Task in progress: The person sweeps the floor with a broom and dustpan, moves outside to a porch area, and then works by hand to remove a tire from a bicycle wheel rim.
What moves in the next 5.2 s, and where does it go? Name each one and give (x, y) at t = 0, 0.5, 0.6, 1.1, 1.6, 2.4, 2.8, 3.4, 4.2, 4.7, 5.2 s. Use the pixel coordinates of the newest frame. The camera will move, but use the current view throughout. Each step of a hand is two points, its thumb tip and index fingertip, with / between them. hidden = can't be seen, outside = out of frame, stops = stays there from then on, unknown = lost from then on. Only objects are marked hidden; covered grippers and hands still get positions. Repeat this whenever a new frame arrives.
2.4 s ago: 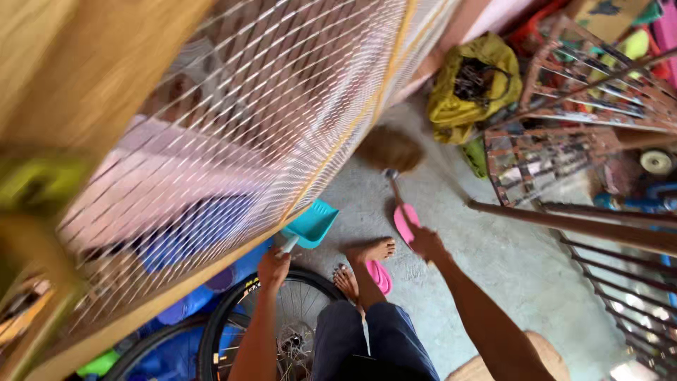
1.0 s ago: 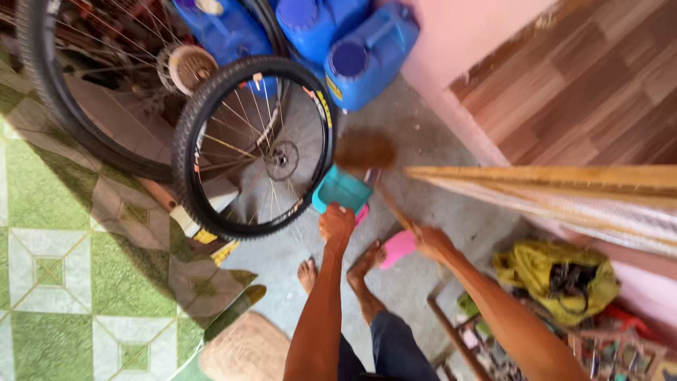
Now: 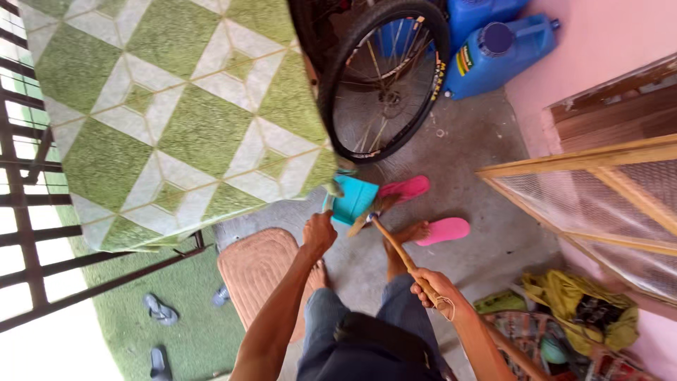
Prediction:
teal long-handled dustpan: (351, 199) (315, 188) (313, 188) (310, 192) (324, 191) stops
grass broom with wooden handle: (383, 230) (300, 234) (300, 230) (303, 229) (336, 224) hidden hidden hidden hidden hidden hidden
bicycle wheel with yellow-lettered Maxxis tire: (385, 85) (385, 85) (385, 85) (385, 85) (385, 85) (379, 90) (401, 120) (454, 123) (573, 71) outside outside
left hand: (328, 226)/(331, 213) (301, 203)/(301, 189) (297, 209)/(294, 192) (288, 216)/(293, 211) (380, 127)/(382, 122) (346, 67)/(330, 46) (396, 94)/(401, 94) (506, 123)/(492, 83) outside outside outside
right hand: (414, 269)/(409, 276) (312, 212)/(311, 216) (306, 200)/(303, 205) (318, 205)/(317, 206) (430, 156)/(424, 153) (377, 40)/(381, 48) (404, 81)/(429, 86) (497, 76)/(493, 82) outside outside outside

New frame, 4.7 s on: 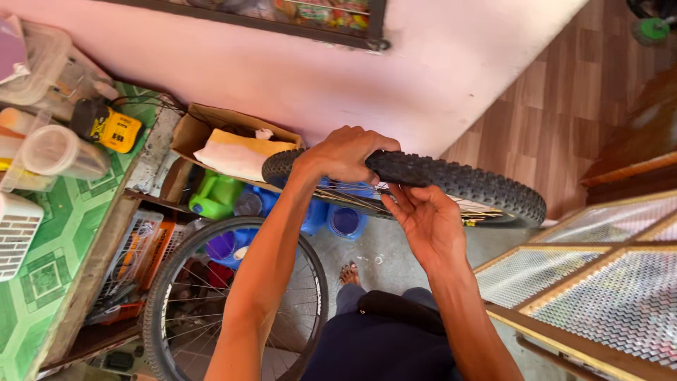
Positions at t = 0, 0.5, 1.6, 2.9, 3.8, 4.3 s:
bicycle wheel with yellow-lettered Maxxis tire: (402, 193) (336, 176) (335, 159) (340, 146) stops
bicycle wheel with worn tire and gear cassette: (235, 307) (235, 307) (235, 307) (239, 302) (300, 307) (361, 277)
left hand: (373, 184)/(390, 160) (307, 155)/(315, 133) (316, 164)/(295, 132) (208, 357)/(197, 368) (317, 341)/(298, 357) (303, 317)/(314, 310)
right hand: (419, 188)/(410, 177) (339, 158)/(331, 147) (328, 162)/(319, 164) (195, 324)/(202, 324) (280, 313)/(293, 314) (345, 308)/(344, 291)

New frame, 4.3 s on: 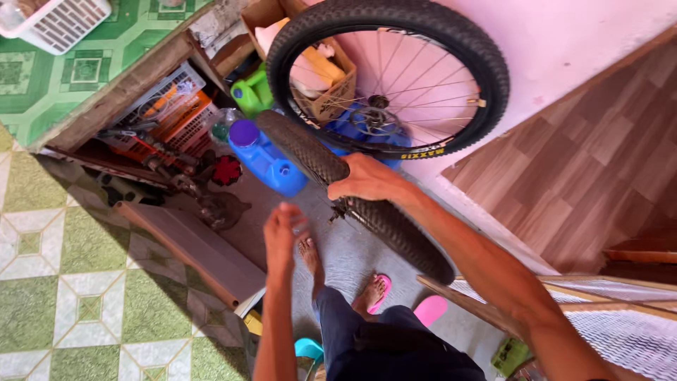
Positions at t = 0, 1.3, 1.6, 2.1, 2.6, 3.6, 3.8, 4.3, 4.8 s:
bicycle wheel with worn tire and gear cassette: (354, 199) (339, 91) (335, 85) (328, 91) (316, 92) (288, 74) (281, 71) (259, 68) (251, 79)
left hand: (284, 205)/(296, 209) (271, 87)/(266, 88) (268, 85)/(260, 89) (276, 101)/(277, 104) (275, 122)/(273, 124) (293, 47)/(275, 45) (292, 45)/(261, 37) (283, 58)/(261, 55) (273, 65)/(254, 64)
right hand: (331, 195)/(336, 186) (385, 64)/(382, 45) (376, 54)/(377, 36) (350, 57)/(357, 29) (323, 65)/(328, 1) (295, 45)/(291, 0) (296, 59)/(290, 7) (284, 70)/(286, 2) (273, 68)/outside

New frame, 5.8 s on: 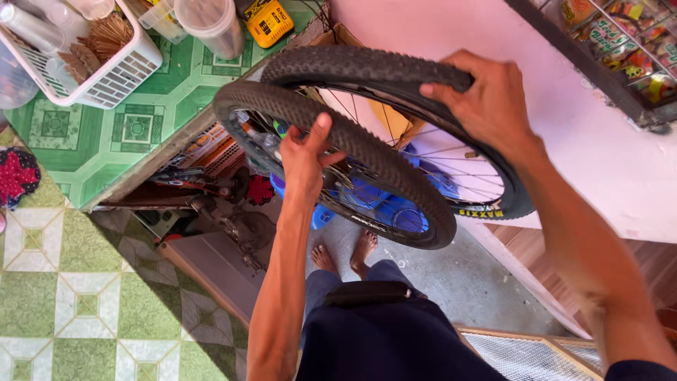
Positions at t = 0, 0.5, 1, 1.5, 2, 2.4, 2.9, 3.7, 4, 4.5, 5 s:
teal long-handled dustpan: (334, 373) (334, 373) (334, 373) (334, 373) (334, 373) hidden hidden outside (331, 379) outside (404, 352)
bicycle wheel with yellow-lettered Maxxis tire: (407, 132) (394, 124) (397, 118) stops
bicycle wheel with worn tire and gear cassette: (336, 167) (313, 132) (321, 124) (338, 119) stops
left hand: (325, 119)/(321, 123) (332, 64)/(327, 64) (347, 81)/(341, 74) (305, 209)/(310, 203) (291, 374)/(291, 361) outside/(316, 373) outside outside outside outside outside
right hand: (429, 87)/(445, 71) (404, 59)/(417, 32) (407, 98)/(414, 69) (336, 209)/(335, 196) (322, 295)/(317, 282) (339, 332)/(334, 320) outside outside outside outside outside

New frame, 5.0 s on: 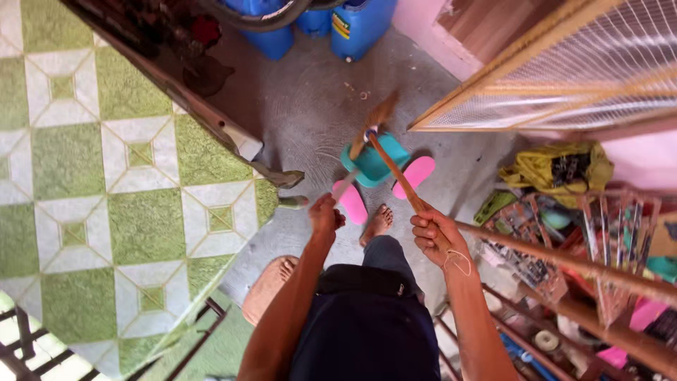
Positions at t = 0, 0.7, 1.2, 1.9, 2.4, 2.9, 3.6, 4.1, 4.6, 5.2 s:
teal long-handled dustpan: (372, 162) (268, 107) (287, 107) (329, 67) (330, 58) (427, 26) outside outside outside outside
grass broom with wooden handle: (378, 146) (202, 31) (309, 59) (445, 56) (359, 63) (486, 11) outside outside outside outside
left hand: (332, 201)/(332, 196) (285, 147)/(285, 144) (280, 143)/(280, 139) (296, 73)/(297, 76) (314, 50)/(311, 54) (381, 23)/(381, 28) outside outside outside outside
right hand: (425, 214)/(415, 203) (297, 93)/(300, 103) (355, 112)/(358, 117) (405, 122)/(417, 114) (358, 151)/(359, 148) (428, 77)/(428, 83) outside (640, 11)/(629, 27) outside outside

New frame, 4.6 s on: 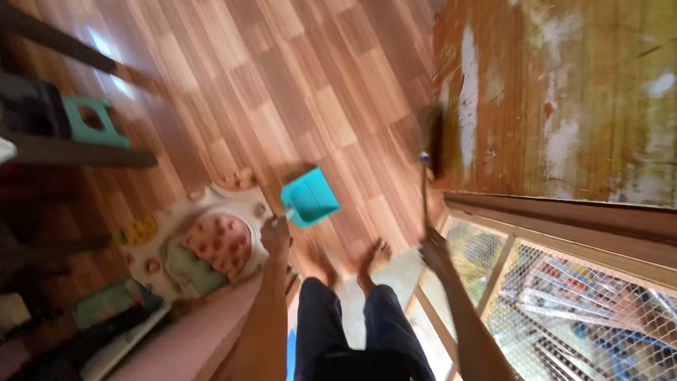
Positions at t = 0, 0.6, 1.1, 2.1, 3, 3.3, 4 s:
teal long-handled dustpan: (309, 198) (284, 189) (242, 200) (38, 250) (56, 195) (71, 139) (52, 24)
grass broom with wooden handle: (425, 169) (368, 182) (274, 203) (152, 188) (99, 112) (4, 56) outside
left hand: (282, 217)/(280, 216) (255, 218)/(250, 216) (230, 221)/(227, 219) (62, 326)/(78, 322) (47, 285)/(68, 284) (45, 221)/(61, 219) (2, 90)/(25, 102)
right hand: (421, 241)/(425, 227) (402, 295)/(408, 276) (331, 260)/(329, 269) (189, 171)/(189, 172) (131, 148)/(130, 151) (62, 107)/(67, 105) outside

